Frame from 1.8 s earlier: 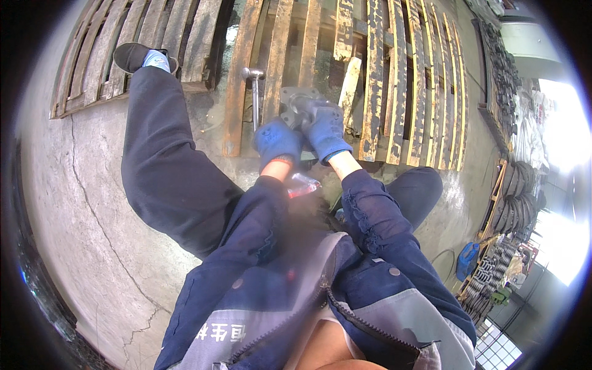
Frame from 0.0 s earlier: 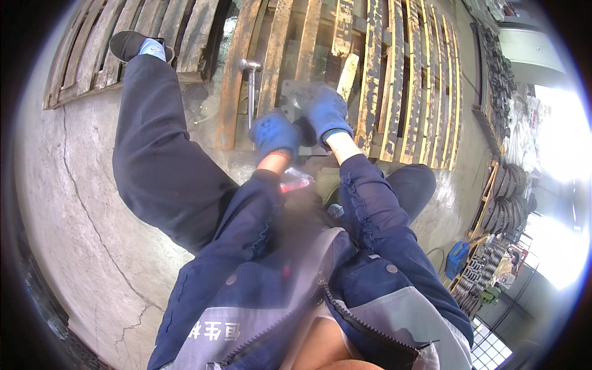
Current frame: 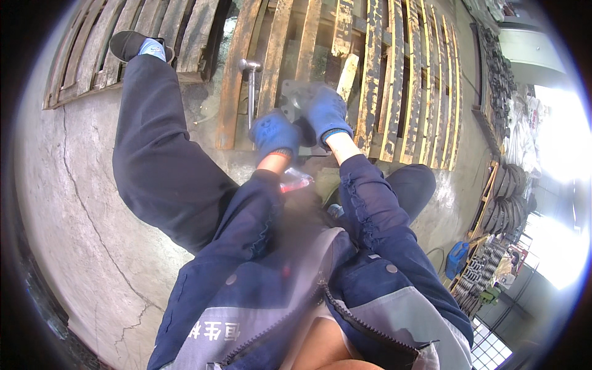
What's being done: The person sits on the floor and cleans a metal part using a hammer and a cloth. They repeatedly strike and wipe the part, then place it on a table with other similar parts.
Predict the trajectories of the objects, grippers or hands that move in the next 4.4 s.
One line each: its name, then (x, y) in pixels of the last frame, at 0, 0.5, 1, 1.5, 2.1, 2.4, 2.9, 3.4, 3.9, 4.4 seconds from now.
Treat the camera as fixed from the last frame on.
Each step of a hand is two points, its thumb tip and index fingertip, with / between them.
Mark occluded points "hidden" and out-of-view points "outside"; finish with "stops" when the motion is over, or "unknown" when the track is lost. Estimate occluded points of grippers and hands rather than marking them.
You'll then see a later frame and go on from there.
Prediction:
right hand: (300, 93)/(308, 91) (306, 97)/(307, 90) (312, 100)/(315, 92) (309, 104)/(310, 104) (308, 111)/(307, 102) (308, 108)/(312, 103) (307, 104)/(306, 97) (304, 99)/(308, 96) (311, 102)/(317, 100) (314, 100)/(314, 98)

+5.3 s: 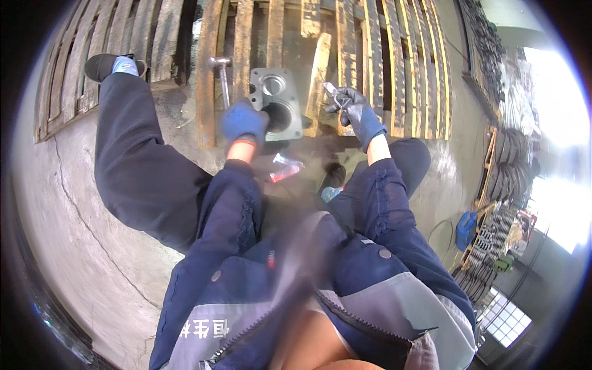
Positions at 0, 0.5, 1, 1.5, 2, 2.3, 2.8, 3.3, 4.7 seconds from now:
gray cast metal housing with two bores: (276, 104) (271, 106) (272, 107) (274, 108) (274, 108) (274, 108) (275, 108) (276, 114) (280, 118)
left hand: (260, 116)/(250, 112) (254, 118)/(242, 114) (255, 118)/(244, 117) (257, 120)/(244, 110) (256, 119)/(246, 115) (255, 118)/(245, 114) (260, 121)/(246, 114) (263, 126)/(251, 116) (265, 131)/(255, 115)
right hand: (336, 97)/(333, 98) (315, 127)/(308, 119) (325, 137)/(322, 131) (303, 129)/(310, 130) (326, 135)/(328, 131) (320, 150)/(320, 146) (311, 112)/(314, 114) (305, 65)/(317, 67) (322, 71)/(325, 76)

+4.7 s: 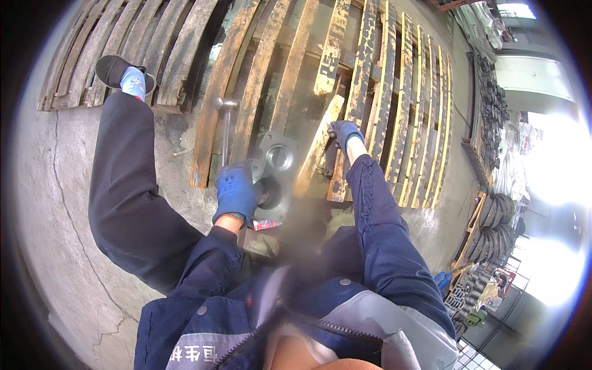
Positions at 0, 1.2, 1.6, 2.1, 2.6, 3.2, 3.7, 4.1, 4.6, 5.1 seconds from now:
gray cast metal housing with two bores: (275, 176) (267, 174) (276, 170) (275, 166) (270, 162) stops
left hand: (258, 185)/(251, 167) (252, 177)/(243, 165) (257, 180)/(248, 169) (265, 179)/(252, 171) stops
right hand: (326, 125)/(328, 130) (325, 121)/(328, 124) (331, 152)/(327, 149) (294, 182)/(299, 176) (285, 160)/(289, 158) (275, 159)/(277, 154) (278, 160)/(277, 154) (284, 153)/(284, 149) (286, 151)/(287, 145) (285, 156)/(287, 153)

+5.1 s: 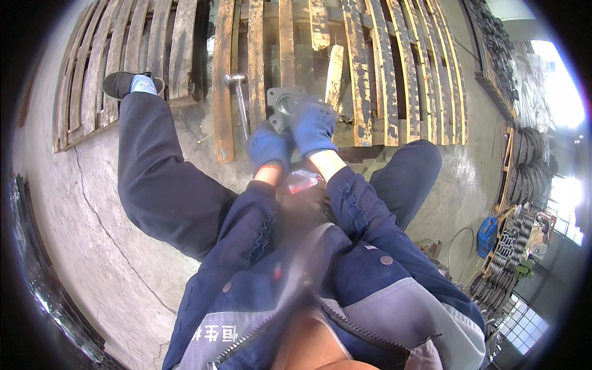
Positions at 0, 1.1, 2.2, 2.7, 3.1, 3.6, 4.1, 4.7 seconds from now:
gray cast metal housing with two bores: (286, 121) (287, 122) (291, 121) (289, 123) (297, 122) (296, 123) (297, 125) (312, 116)
small metal scraper blade: hidden hidden hidden hidden hidden hidden (323, 94) (344, 121)
left hand: (289, 133)/(273, 134) (289, 130)/(273, 133) (286, 134)/(274, 132) (286, 135)/(274, 131) (285, 134)/(273, 131) (286, 135)/(273, 133) (286, 140)/(275, 132) (284, 106)/(296, 93)
right hand: (301, 110)/(303, 108) (300, 107)/(300, 104) (300, 100)/(301, 99) (284, 102)/(290, 100) (303, 104)/(295, 95) (297, 95)/(294, 89) (327, 107)/(321, 102) (338, 126)/(333, 121)

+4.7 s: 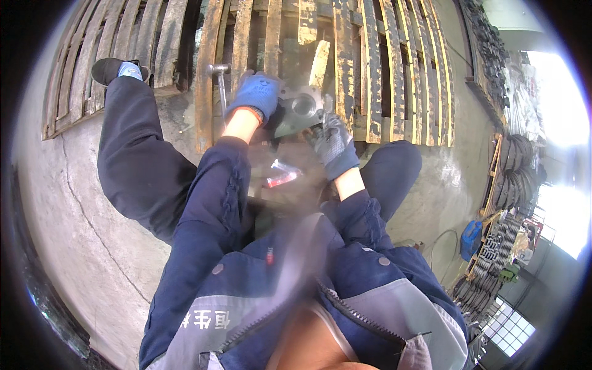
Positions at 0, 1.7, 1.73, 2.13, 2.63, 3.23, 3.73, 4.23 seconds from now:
small metal scraper blade: (325, 115) (316, 112) (316, 112) (317, 113) (320, 115) (314, 123) (334, 128) hidden
left hand: (265, 98)/(278, 85) (262, 97)/(254, 90) (261, 98)/(254, 90) (262, 97)/(256, 87) (263, 97)/(254, 89) (263, 98)/(252, 90) (282, 89)/(281, 72) (270, 101)/(262, 93)
right hand: (318, 119)/(314, 115) (333, 134)/(319, 116) (332, 134)/(319, 116) (330, 141)/(320, 120) (332, 143)/(323, 126) (326, 130)/(322, 121) (331, 131)/(332, 125) (325, 121)/(323, 112)

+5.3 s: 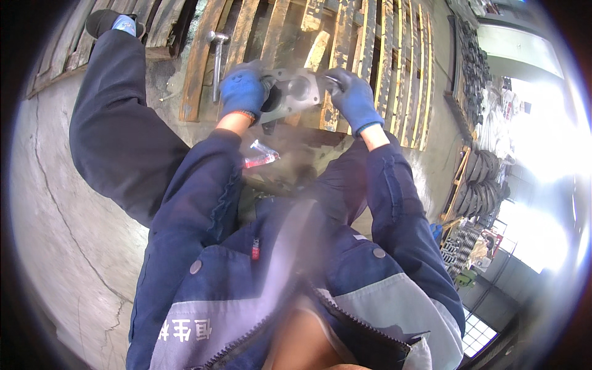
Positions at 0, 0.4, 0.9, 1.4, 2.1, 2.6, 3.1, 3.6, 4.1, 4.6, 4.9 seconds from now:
gray cast metal housing with two bores: (285, 93) (274, 97) (270, 89) (267, 86) (270, 85) (268, 85) (268, 85) (275, 95) (269, 99) (261, 91) (263, 92)
small metal scraper blade: (331, 80) hidden hidden hidden hidden hidden hidden (298, 88) (293, 92) hidden hidden
left hand: (270, 79)/(258, 71) (259, 108)/(244, 103) (259, 98)/(246, 100) (261, 93)/(245, 98) (263, 92)/(246, 96) (261, 92)/(245, 97) (261, 91)/(244, 96) (261, 98)/(245, 99) (255, 111)/(240, 105) (245, 112)/(237, 101) (253, 105)/(240, 102)
right hand: (321, 83)/(325, 76) (301, 95)/(304, 91) (289, 83)/(293, 78) (278, 89)/(275, 84) (289, 77)/(290, 78) (284, 80)/(284, 80) (284, 81)/(283, 80) (304, 94)/(305, 96) (296, 100)/(293, 97) (282, 87)/(288, 89) (278, 83)/(280, 87)

